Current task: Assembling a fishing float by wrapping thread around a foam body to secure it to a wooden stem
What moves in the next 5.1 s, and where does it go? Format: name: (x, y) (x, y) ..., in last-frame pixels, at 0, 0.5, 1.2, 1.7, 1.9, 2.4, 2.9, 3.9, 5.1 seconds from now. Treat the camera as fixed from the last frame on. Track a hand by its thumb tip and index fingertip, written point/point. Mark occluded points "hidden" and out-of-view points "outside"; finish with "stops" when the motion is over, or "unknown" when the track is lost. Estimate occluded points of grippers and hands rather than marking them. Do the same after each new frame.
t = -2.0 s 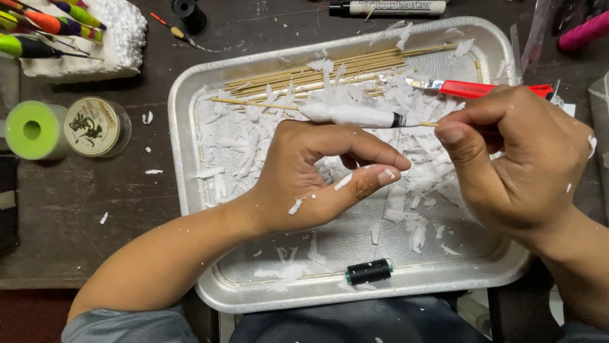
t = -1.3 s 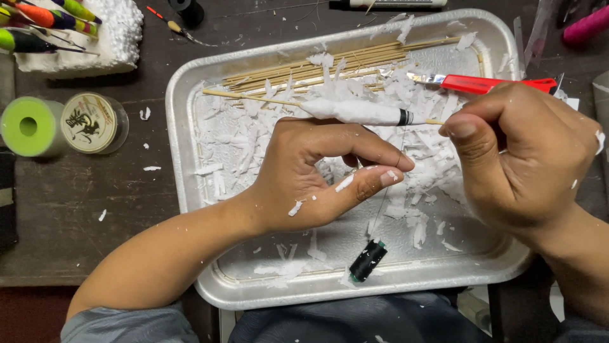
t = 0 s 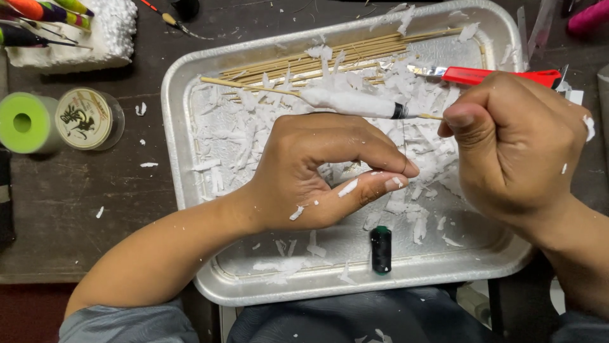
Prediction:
white foam float on wooden stem: (352, 103) (364, 94) (385, 68) (371, 70) (372, 72) (376, 55) (372, 80) (371, 86) (354, 107)
black thread spool with green core: (381, 250) (401, 240) (396, 242) (405, 237) (413, 235) (412, 232) (412, 232) (407, 230) (406, 230)
left hand: (405, 181)/(410, 174) (403, 180)/(409, 173) (401, 181)/(404, 176) (401, 180)/(401, 177) (399, 176)/(402, 175) (396, 175)/(406, 170) (396, 175)/(404, 169) (390, 166)/(398, 164) (394, 168)/(394, 169)
right hand: (464, 105)/(452, 129) (448, 128)/(458, 114) (479, 110)/(494, 99) (471, 93)/(476, 108) (481, 93)/(464, 107) (477, 79)/(482, 82) (480, 87)/(467, 109) (477, 83)/(459, 107) (471, 91)/(460, 92)

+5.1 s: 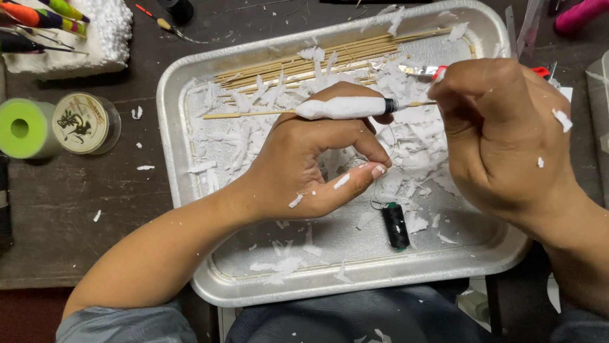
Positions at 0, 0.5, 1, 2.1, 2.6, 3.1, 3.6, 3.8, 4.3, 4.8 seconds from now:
white foam float on wooden stem: (344, 107) (343, 97) (344, 90) (348, 88) (347, 84) (345, 81) (347, 86) (350, 84) (352, 84) (357, 87)
black thread spool with green core: (395, 226) (395, 226) (399, 222) (400, 214) (412, 212) (429, 219) stops
right hand: (457, 89)/(446, 90) (430, 95)/(441, 95) (433, 92)/(443, 96) (444, 98)/(446, 100) (438, 94)/(446, 97) (438, 94)/(445, 98) (442, 94)/(445, 101) (442, 91)/(446, 97) (447, 97)/(449, 106) (453, 94)/(438, 121)

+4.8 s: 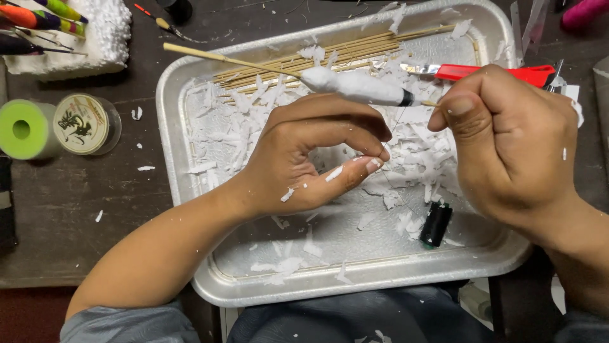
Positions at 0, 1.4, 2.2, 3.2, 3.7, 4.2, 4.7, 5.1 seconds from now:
white foam float on wooden stem: (358, 87) (355, 78) (348, 80) (344, 86) (348, 78) (347, 81) (348, 82) (342, 92)
black thread spool with green core: (435, 225) (426, 219) (426, 216) (423, 209) stops
left hand: (379, 157)/(383, 158) (366, 127)/(374, 122) (376, 140)/(383, 142) (376, 148)/(387, 146) (378, 150)/(386, 146) (375, 144)/(382, 140) (377, 138)/(383, 124) (374, 139)/(378, 106)
right hand: (457, 93)/(441, 121) (439, 97)/(445, 90) (442, 88)/(449, 96) (440, 92)/(440, 102) (446, 89)/(440, 105) (445, 93)/(433, 120) (431, 93)/(426, 142) (418, 106)/(418, 154)

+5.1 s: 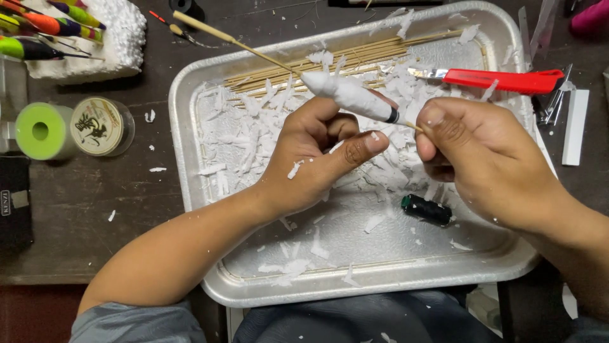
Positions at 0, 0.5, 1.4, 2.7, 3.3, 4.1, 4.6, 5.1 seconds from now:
white foam float on wooden stem: (351, 96) (341, 128) (321, 97) (323, 113) (323, 111) (319, 114) (321, 113) (328, 113)
black thread spool with green core: (426, 210) (426, 210) (426, 210) (417, 217) (413, 240) (406, 239) (404, 255) (401, 244)
left hand: (383, 142)/(387, 110) (392, 159)/(401, 140) (375, 140)/(384, 119) (381, 148)/(390, 118) (380, 147)/(385, 127) (381, 142)/(387, 120) (379, 142)/(384, 122) (381, 144)/(390, 132)
right hand: (426, 111)/(426, 157) (413, 138)/(375, 153) (420, 130)/(411, 139) (421, 129)/(408, 149) (418, 137)/(403, 168) (425, 126)/(416, 139) (422, 132)/(410, 126) (426, 121)/(426, 125)

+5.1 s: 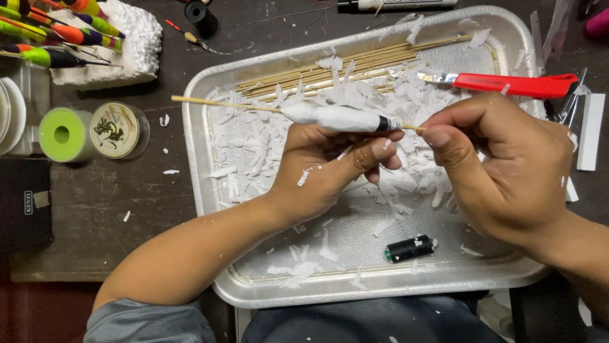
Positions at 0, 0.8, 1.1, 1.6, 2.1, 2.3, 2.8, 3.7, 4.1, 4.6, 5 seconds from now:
white foam float on wooden stem: (337, 118) (343, 120) (342, 120) (336, 123) (347, 114) (348, 116) (344, 119) (343, 104) (339, 109) stops
black thread spool with green core: (409, 249) (413, 248) (419, 247) (421, 249) (437, 248) (445, 249) (438, 251) stops
left hand: (389, 149)/(399, 137) (389, 156)/(394, 137) (389, 153)/(387, 136) (388, 150)/(389, 134) (389, 151)/(390, 124) (388, 154)/(389, 124) (386, 158)/(386, 150) stops
right hand: (435, 126)/(435, 130) (447, 125)/(434, 148) (443, 120)/(431, 158) (424, 141)/(426, 140) (442, 125)/(432, 148) (443, 126)/(433, 151) (431, 117)/(425, 149) (432, 119)/(448, 114) (433, 121)/(448, 119) stops

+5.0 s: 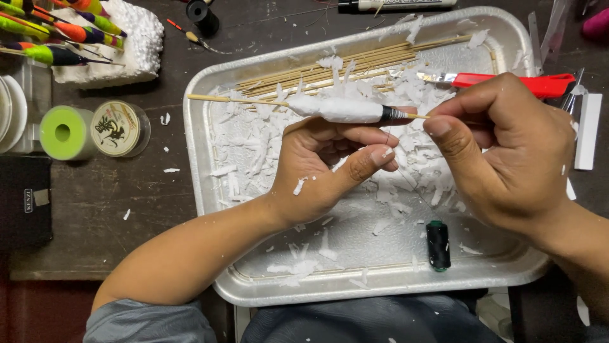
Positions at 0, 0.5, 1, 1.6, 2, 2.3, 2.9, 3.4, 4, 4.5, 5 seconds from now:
white foam float on wooden stem: (342, 110) (344, 106) (343, 113) (343, 113) (346, 116) (346, 115) (346, 122) (347, 122) (340, 118) (341, 112) (344, 108)
black thread spool with green core: (438, 246) (438, 246) (438, 246) (446, 244) (466, 243) (469, 242) (469, 242) (472, 241) (487, 247) (487, 249) (492, 250)
left hand: (387, 156)/(390, 148) (389, 155)/(389, 150) (391, 155)/(395, 155) (393, 158)/(398, 153) (395, 163)/(397, 157) (395, 167)/(396, 163) (393, 167)/(396, 163) (395, 165)/(399, 166) (392, 160)/(394, 158) (390, 160)/(397, 159) (392, 163)/(396, 164)
right hand: (435, 116)/(446, 117) (439, 116)/(447, 122) (444, 117)/(440, 126) (445, 116)/(438, 136) (444, 115)/(439, 149) (445, 113)/(439, 148) (442, 113)/(446, 124) (446, 109)/(441, 134) (446, 119)/(432, 120) (433, 120)/(446, 112) (440, 115)/(451, 112)

